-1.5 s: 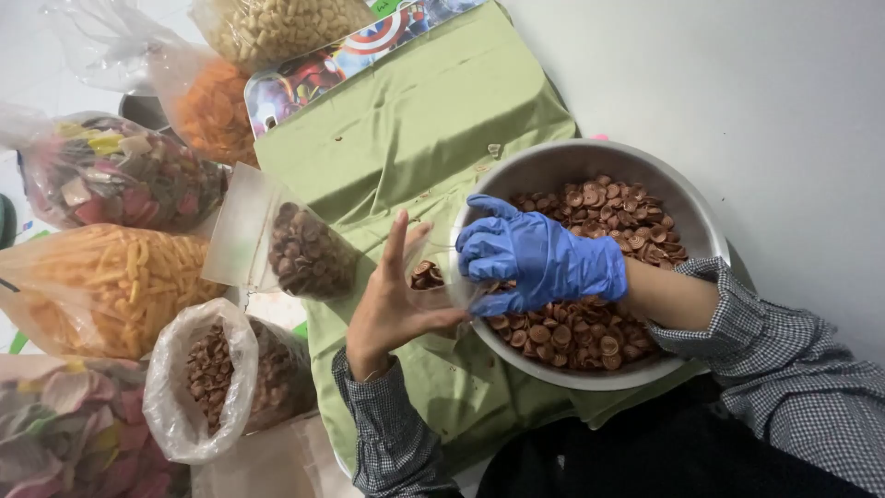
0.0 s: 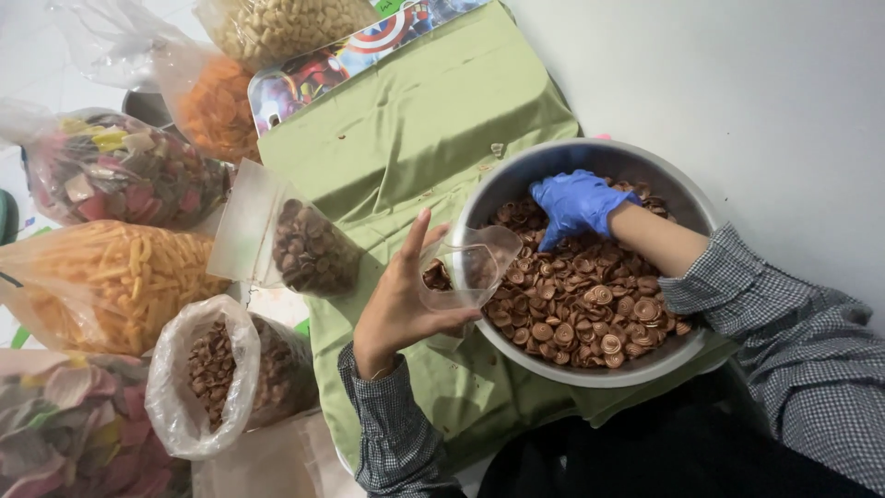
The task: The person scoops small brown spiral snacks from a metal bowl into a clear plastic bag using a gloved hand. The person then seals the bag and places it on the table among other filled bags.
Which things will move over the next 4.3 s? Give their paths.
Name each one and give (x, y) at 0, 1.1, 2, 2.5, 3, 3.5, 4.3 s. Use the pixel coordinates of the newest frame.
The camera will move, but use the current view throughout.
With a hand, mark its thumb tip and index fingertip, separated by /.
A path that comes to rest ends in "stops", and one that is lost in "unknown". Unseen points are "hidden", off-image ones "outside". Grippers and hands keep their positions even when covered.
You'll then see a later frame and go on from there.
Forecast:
small clear plastic bag: (463, 271) (466, 272) (467, 272) (467, 273) (467, 273) (470, 272) (486, 264)
handful of brown spiral snacks: hidden hidden hidden hidden (545, 221) (541, 192) (543, 179)
left hand: (482, 316)/(424, 206) (485, 317)/(428, 203) (484, 317)/(427, 204) (485, 318)/(430, 204) (485, 319)/(430, 205) (488, 317)/(434, 203) (497, 312)/(454, 209)
right hand: (539, 254)/(540, 201) (541, 258)/(548, 219) (551, 249)/(550, 234) (550, 246)/(544, 228) (543, 232)/(523, 220) (519, 182)/(509, 181) (528, 141)/(513, 152)

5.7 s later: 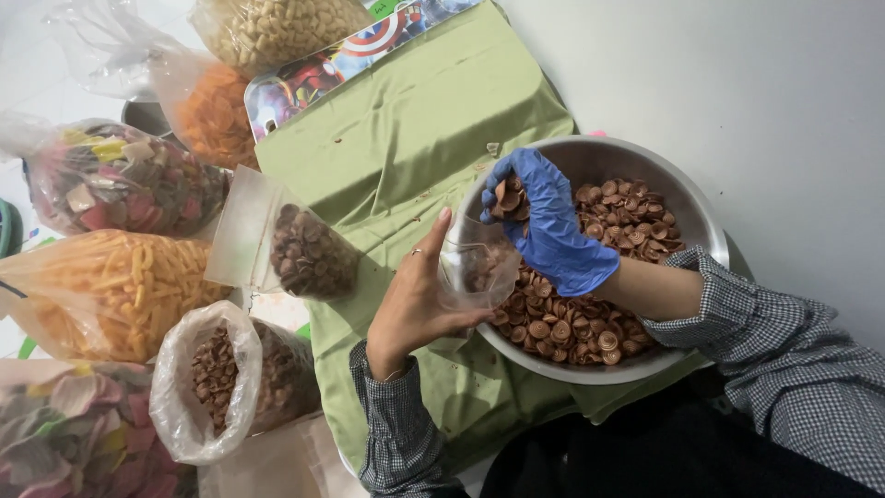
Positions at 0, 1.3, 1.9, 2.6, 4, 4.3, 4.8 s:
handful of brown spiral snacks: (510, 199) (510, 212) (509, 213) (509, 217) hidden hidden hidden
right hand: (510, 160)/(488, 171) (520, 152)/(497, 195) (530, 155)/(503, 195) (526, 158)/(501, 195) (504, 180)/(496, 172) (504, 193)/(495, 185) (541, 364)/(487, 309)

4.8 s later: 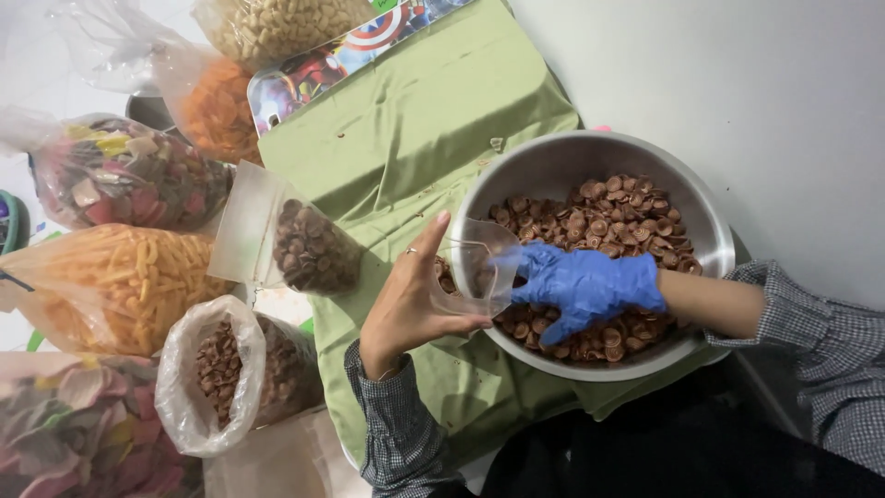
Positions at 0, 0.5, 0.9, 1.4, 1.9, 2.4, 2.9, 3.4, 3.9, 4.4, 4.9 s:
handful of brown spiral snacks: hidden hidden hidden (555, 203) (551, 183) (510, 165) (509, 193) (504, 216) stops
right hand: (543, 359)/(489, 304) (545, 259)/(510, 232) (551, 257)/(520, 220) (529, 187)/(521, 180) (547, 146)/(535, 163) (509, 112)/(487, 136) (502, 155)/(482, 166) (504, 171)/(494, 186) (505, 168)/(492, 186) (505, 169)/(497, 187) (498, 163)/(489, 189)

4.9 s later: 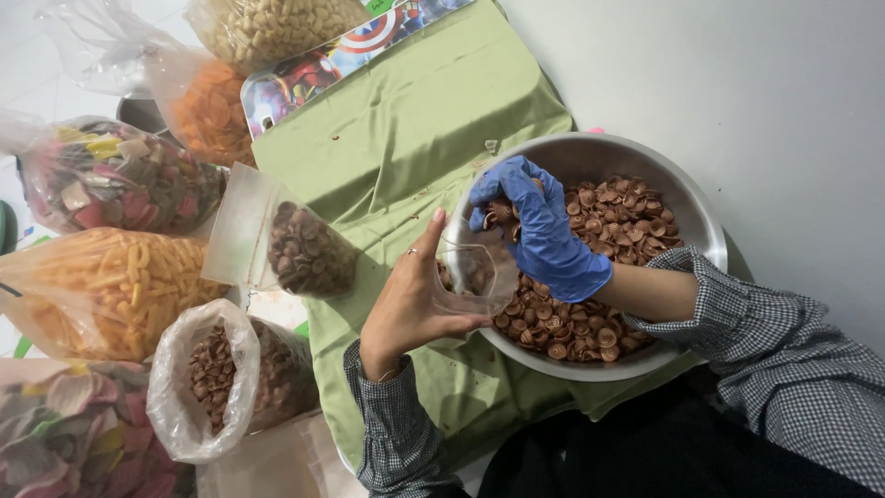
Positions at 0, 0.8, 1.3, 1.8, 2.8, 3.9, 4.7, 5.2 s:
right hand: (493, 164)/(484, 190) (491, 171)/(489, 198) (498, 173)/(493, 206) (491, 177)/(486, 201) (492, 175)/(486, 192) (501, 188)/(489, 217) (505, 176)/(493, 205) (522, 149)/(519, 158)

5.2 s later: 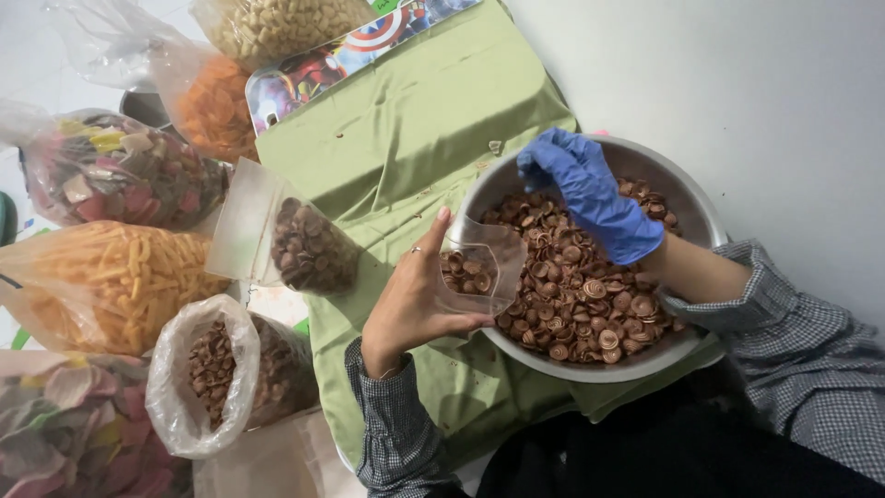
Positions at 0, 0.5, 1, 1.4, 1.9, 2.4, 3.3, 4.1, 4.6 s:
handful of brown spiral snacks: hidden hidden hidden hidden hidden hidden (543, 212) (551, 187) (551, 182)
right hand: (530, 149)/(527, 158) (531, 257)/(523, 209) (542, 276)/(524, 215) (545, 281)/(523, 217) (543, 283)/(529, 215) (546, 271)/(523, 214) (526, 208)/(520, 199) (534, 147)/(523, 169) (546, 138)/(528, 157)

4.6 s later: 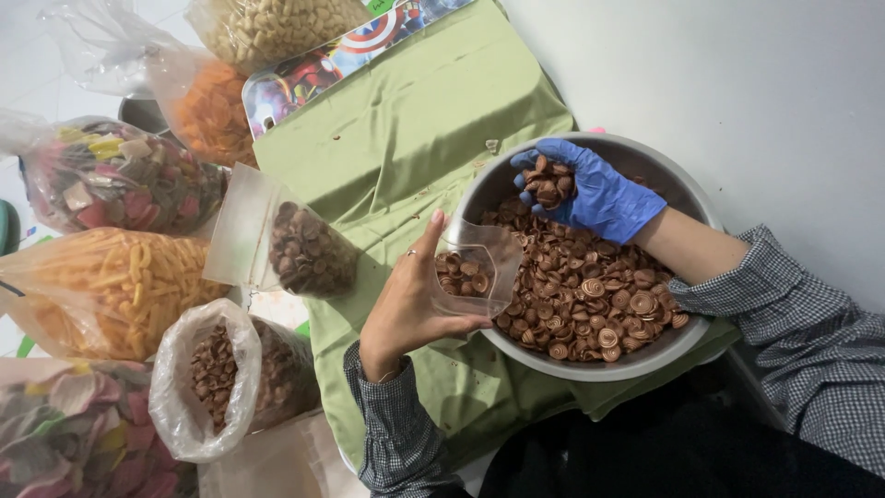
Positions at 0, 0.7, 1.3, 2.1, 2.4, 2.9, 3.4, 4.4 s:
handful of brown spiral snacks: (548, 181) (551, 183) (553, 183) (553, 183) (554, 182) (545, 170) (516, 191) (514, 201)
right hand: (542, 137)/(524, 157) (539, 142)/(523, 160) (538, 146)/(524, 164) (539, 148)/(526, 165) (539, 147)/(524, 165) (535, 129)/(522, 146) (513, 132)/(494, 156) (507, 188)/(491, 165)

